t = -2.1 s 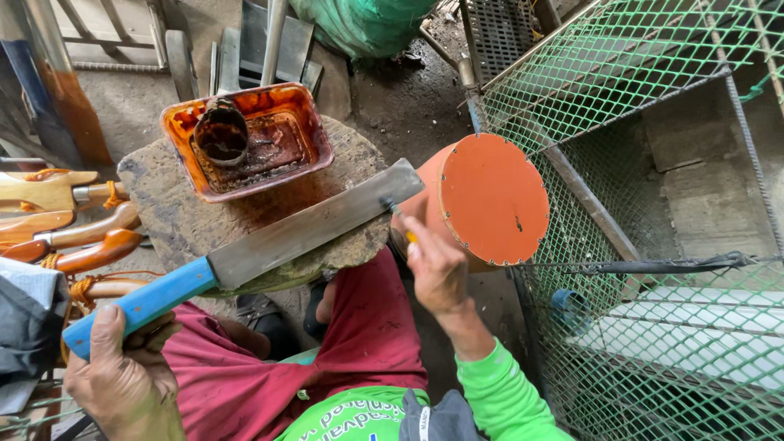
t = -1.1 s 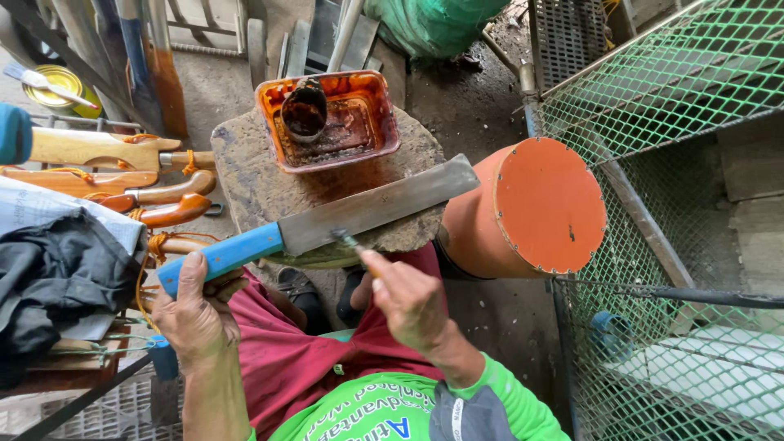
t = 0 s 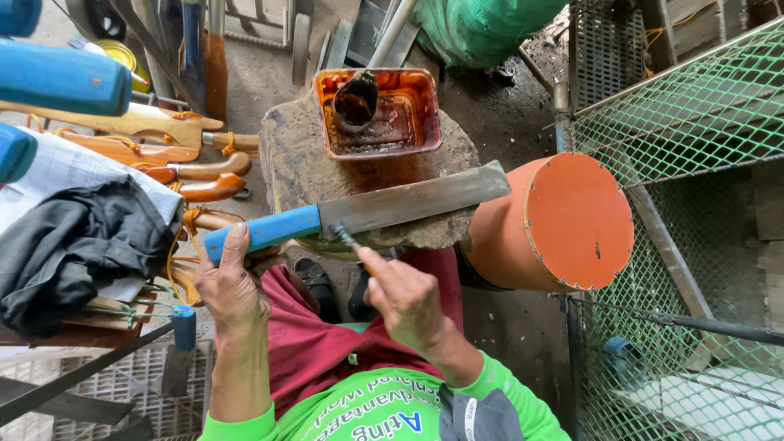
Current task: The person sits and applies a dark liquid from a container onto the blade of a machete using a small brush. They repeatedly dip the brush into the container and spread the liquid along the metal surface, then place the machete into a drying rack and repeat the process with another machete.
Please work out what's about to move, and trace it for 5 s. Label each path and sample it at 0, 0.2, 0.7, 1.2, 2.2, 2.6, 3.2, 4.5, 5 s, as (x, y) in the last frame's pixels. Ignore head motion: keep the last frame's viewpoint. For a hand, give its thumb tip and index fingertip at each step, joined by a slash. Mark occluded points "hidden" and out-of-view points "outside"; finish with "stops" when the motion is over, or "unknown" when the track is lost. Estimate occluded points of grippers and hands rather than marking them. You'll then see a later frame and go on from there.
small brush with yellow handle: (358, 249) (364, 245) (346, 226) (359, 244) (443, 206) (498, 186) (517, 181) (529, 217) (502, 210)
right hand: (377, 278)/(367, 247) (387, 269)/(376, 239) (364, 251)/(355, 218) (382, 264)/(369, 236) (450, 222)/(448, 194) (498, 204)/(499, 179) (518, 195)/(520, 175) (527, 235)/(530, 211) (501, 229)/(504, 201)

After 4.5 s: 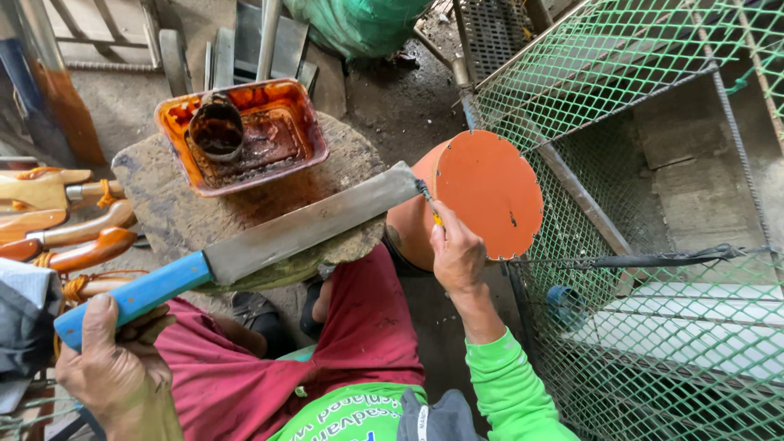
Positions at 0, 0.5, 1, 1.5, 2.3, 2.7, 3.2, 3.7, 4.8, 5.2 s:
machete with blue handle: (246, 252) (246, 250) (246, 252) (249, 252) (252, 246) (251, 249) (250, 248) (257, 251) (254, 266) (262, 268)
small brush with yellow handle: (434, 209) (403, 210) (323, 264) (300, 278) (308, 281) (247, 287) (432, 216) (421, 247) (300, 269) (258, 297)
left hand: (100, 308)/(108, 305) (98, 304)/(105, 302) (95, 301)/(99, 297) (91, 301)/(97, 293) (87, 300)/(100, 297) (91, 303)/(103, 298) (82, 297)/(106, 290) (87, 286)/(107, 292) (117, 353)/(117, 325) (139, 350)/(131, 321)
right hand: (436, 227)/(432, 203) (406, 229)/(402, 201) (349, 292)/(338, 261) (325, 304)/(309, 272) (328, 302)/(311, 272) (275, 309)/(252, 278) (445, 232)/(436, 209) (437, 258)/(431, 242) (325, 288)/(313, 263) (292, 311)/(270, 288)

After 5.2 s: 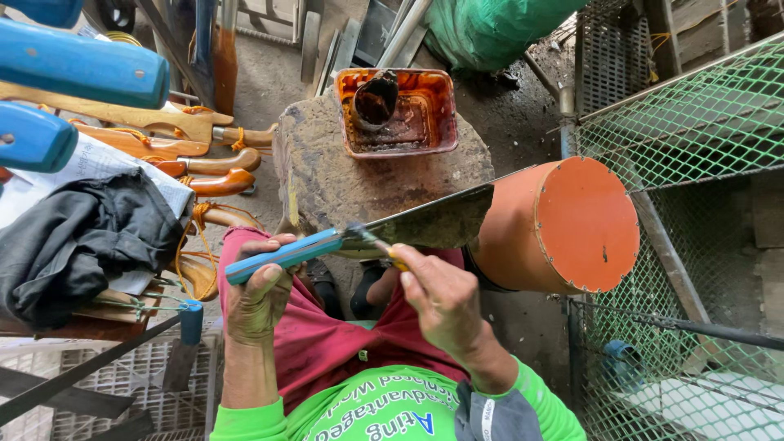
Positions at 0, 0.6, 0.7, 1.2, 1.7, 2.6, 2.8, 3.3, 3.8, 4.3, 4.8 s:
small brush with yellow handle: (388, 251) (398, 256) (385, 257) (413, 246) (439, 236) (541, 204) (520, 208) (572, 195) (559, 195) (563, 192) (453, 233)
left hand: (274, 271)/(272, 246) (283, 278)/(274, 251) (283, 278)/(274, 250) (280, 278)/(271, 250) (281, 283)/(272, 257) (283, 284)/(272, 262) (281, 285)/(271, 264) (279, 288)/(269, 267) (281, 286)/(272, 266) (288, 286)/(278, 264) (283, 287)/(270, 259)
right hand: (411, 271)/(402, 245) (416, 274)/(408, 249) (412, 274)/(404, 250) (438, 265)/(433, 241) (466, 254)/(463, 231) (550, 221)/(548, 202) (540, 222)/(538, 203) (578, 212)/(578, 193) (571, 209)/(572, 189) (574, 212)/(575, 191) (467, 255)/(462, 231)

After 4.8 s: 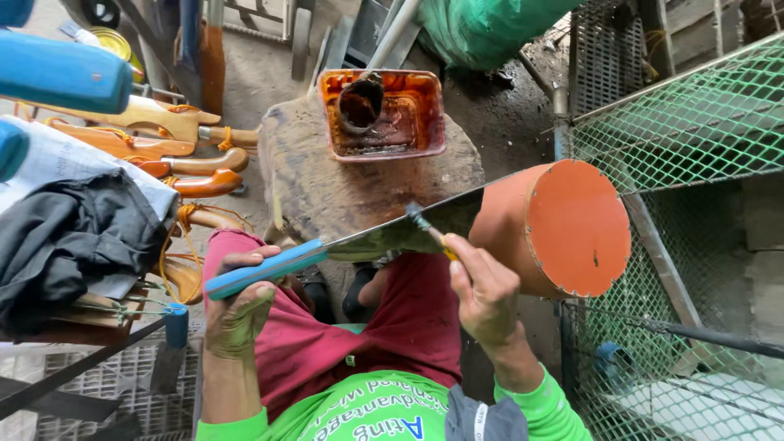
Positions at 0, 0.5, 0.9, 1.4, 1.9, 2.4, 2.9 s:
machete with blue handle: (365, 238) (370, 241) (379, 243) (326, 361) outside outside (214, 421)
small brush with yellow handle: (440, 238) (397, 258) (415, 252) (474, 298) outside outside outside
left hand: (269, 291)/(256, 263) (277, 291)/(265, 263) (283, 300)/(270, 272) (242, 416)/(229, 361) outside outside (218, 431)/(206, 425)
right hand: (455, 260)/(448, 236) (419, 276)/(408, 251) (441, 272)/(431, 251) (516, 329)/(500, 301) outside/(422, 425) outside (210, 428)/(176, 435)

